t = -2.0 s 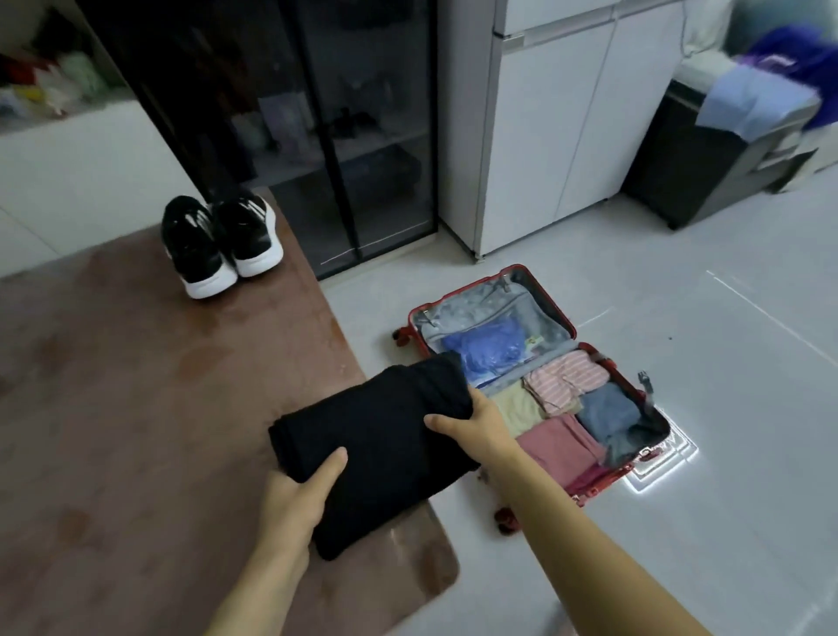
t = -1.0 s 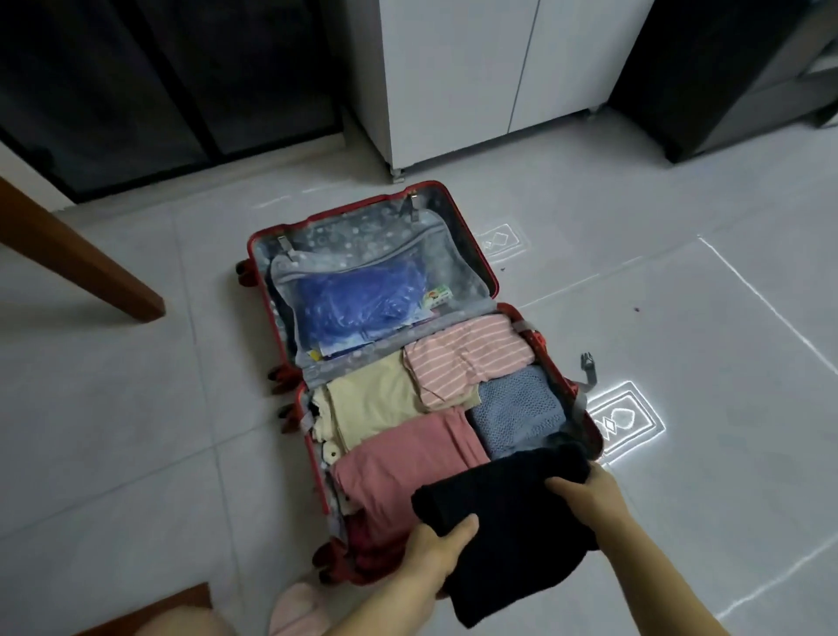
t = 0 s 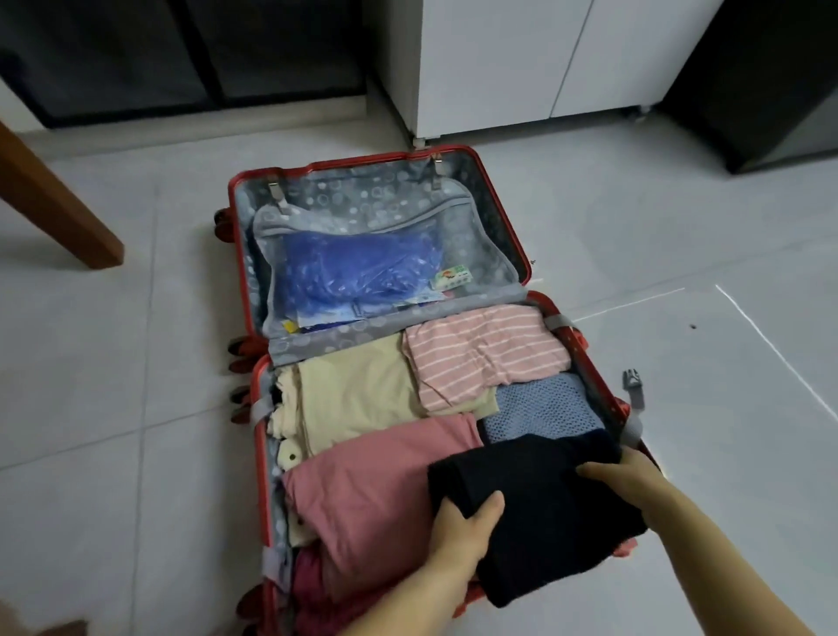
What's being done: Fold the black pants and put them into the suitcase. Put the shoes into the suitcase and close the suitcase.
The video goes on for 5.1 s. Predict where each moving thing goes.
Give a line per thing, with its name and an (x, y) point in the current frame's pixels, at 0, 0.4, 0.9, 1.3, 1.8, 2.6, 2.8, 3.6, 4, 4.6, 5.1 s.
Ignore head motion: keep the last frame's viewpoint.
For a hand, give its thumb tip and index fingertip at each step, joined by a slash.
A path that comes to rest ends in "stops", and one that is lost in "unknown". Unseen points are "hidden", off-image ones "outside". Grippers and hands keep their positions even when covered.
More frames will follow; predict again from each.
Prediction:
folded black pants: (540, 511) (587, 504) (626, 483) (636, 480) (578, 490) (559, 488) (557, 488) (563, 482) (550, 490) (582, 476) (582, 476)
left hand: (507, 495)/(483, 494) (579, 512)/(563, 524) (606, 505)/(570, 457) (592, 472)/(575, 438) (541, 489)/(536, 471) (543, 509)/(536, 470) (530, 525)/(529, 469) (527, 541)/(531, 467) (530, 529)/(540, 462) (390, 327)/(366, 279) unknown
right hand: (578, 475)/(590, 465) (617, 454)/(639, 458) (662, 432)/(673, 440) (668, 435)/(671, 441) (613, 452)/(623, 450) (584, 492)/(581, 448) (591, 511)/(582, 436) (593, 468)/(591, 416) (586, 475)/(569, 416) (419, 372)/(422, 291) unknown

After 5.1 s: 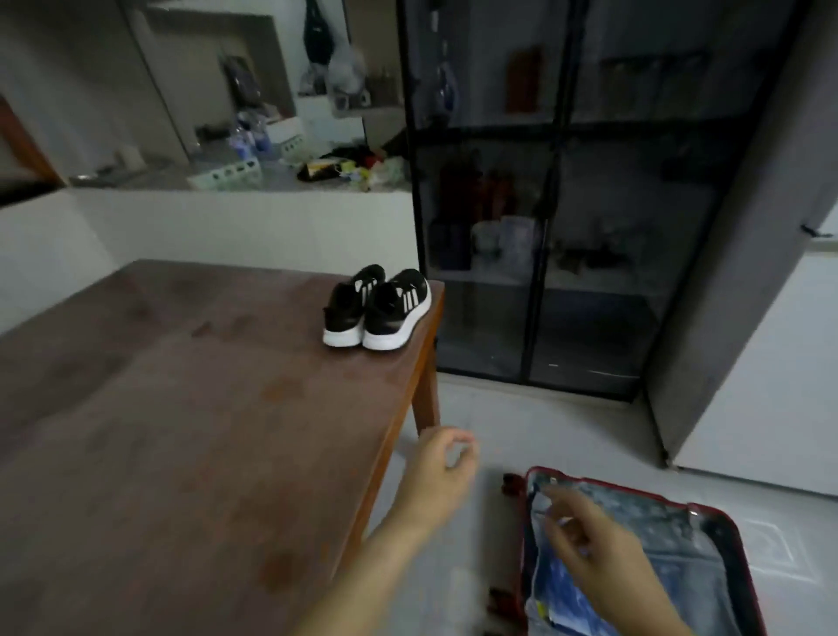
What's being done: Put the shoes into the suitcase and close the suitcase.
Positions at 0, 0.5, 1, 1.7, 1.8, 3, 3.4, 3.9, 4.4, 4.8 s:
black sneaker with white stripes: (350, 308) (338, 275) (362, 295) outside outside outside outside outside outside outside
black sneaker with white stripes: (397, 309) (372, 284) (404, 303) outside outside outside outside outside outside outside
left hand: (477, 443)/(478, 438) (348, 319)/(340, 292) (366, 341)/(359, 337) outside outside outside outside outside outside outside
right hand: (550, 541)/(530, 499) (375, 334)/(384, 306) (396, 342)/(407, 332) outside outside outside outside outside outside outside

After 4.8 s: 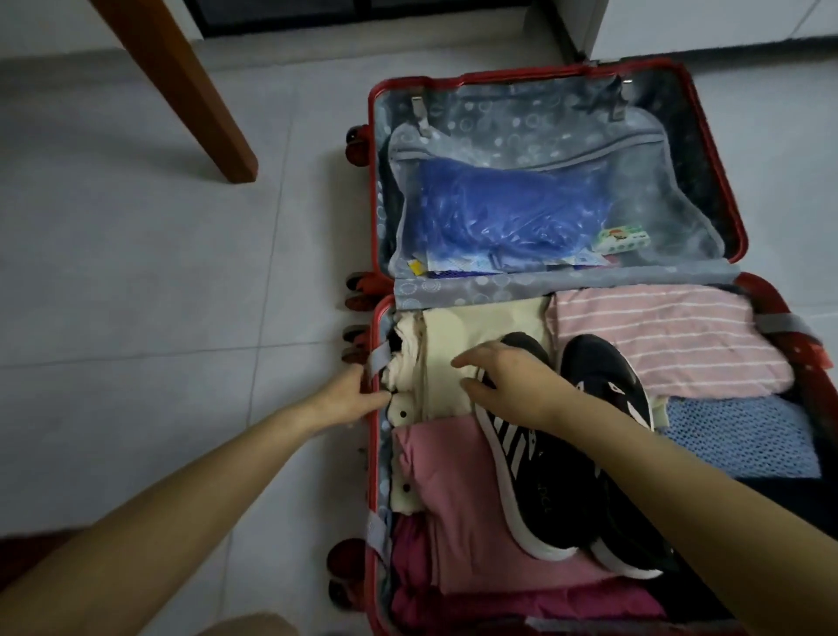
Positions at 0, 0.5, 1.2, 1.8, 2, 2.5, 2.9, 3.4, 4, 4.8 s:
grey strap with pronged buckle: (378, 361) (396, 446) (488, 414) (498, 417) (525, 418) (507, 412) (490, 407) (501, 405) (509, 411) (471, 416)
grey strap with buckle socket: (783, 323) (783, 323) (783, 323) outside outside outside (754, 377) (582, 398) (568, 411) (614, 415)
left hand: (390, 401)/(383, 393) (419, 428)/(409, 416) (538, 433)/(507, 410) (541, 444)/(546, 422) (588, 444)/(571, 405) (585, 456)/(551, 412) (542, 427)/(544, 399) (548, 425)/(538, 402) (557, 431)/(541, 412) (410, 277)/(393, 272)
right hand: (460, 377)/(450, 356) (425, 452)/(412, 397) (573, 399)/(576, 409) outside outside outside (680, 331)/(652, 327) (568, 393)/(579, 392) (553, 403)/(561, 395) (546, 351)/(545, 295)

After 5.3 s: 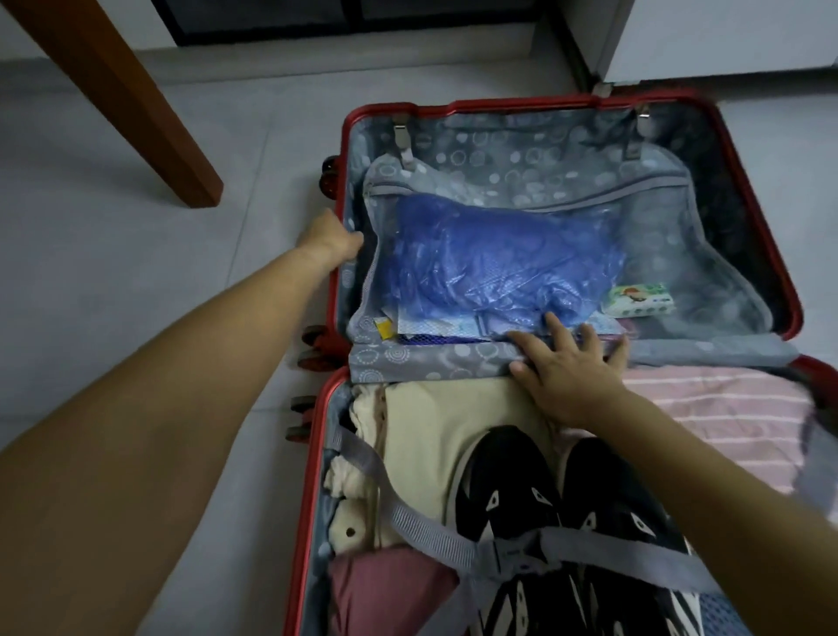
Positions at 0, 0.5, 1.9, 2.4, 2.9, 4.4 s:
red hard-shell suitcase: (563, 361) (552, 369) hidden outside outside outside
left hand: (366, 232)/(349, 227) (343, 217)/(345, 208) unknown

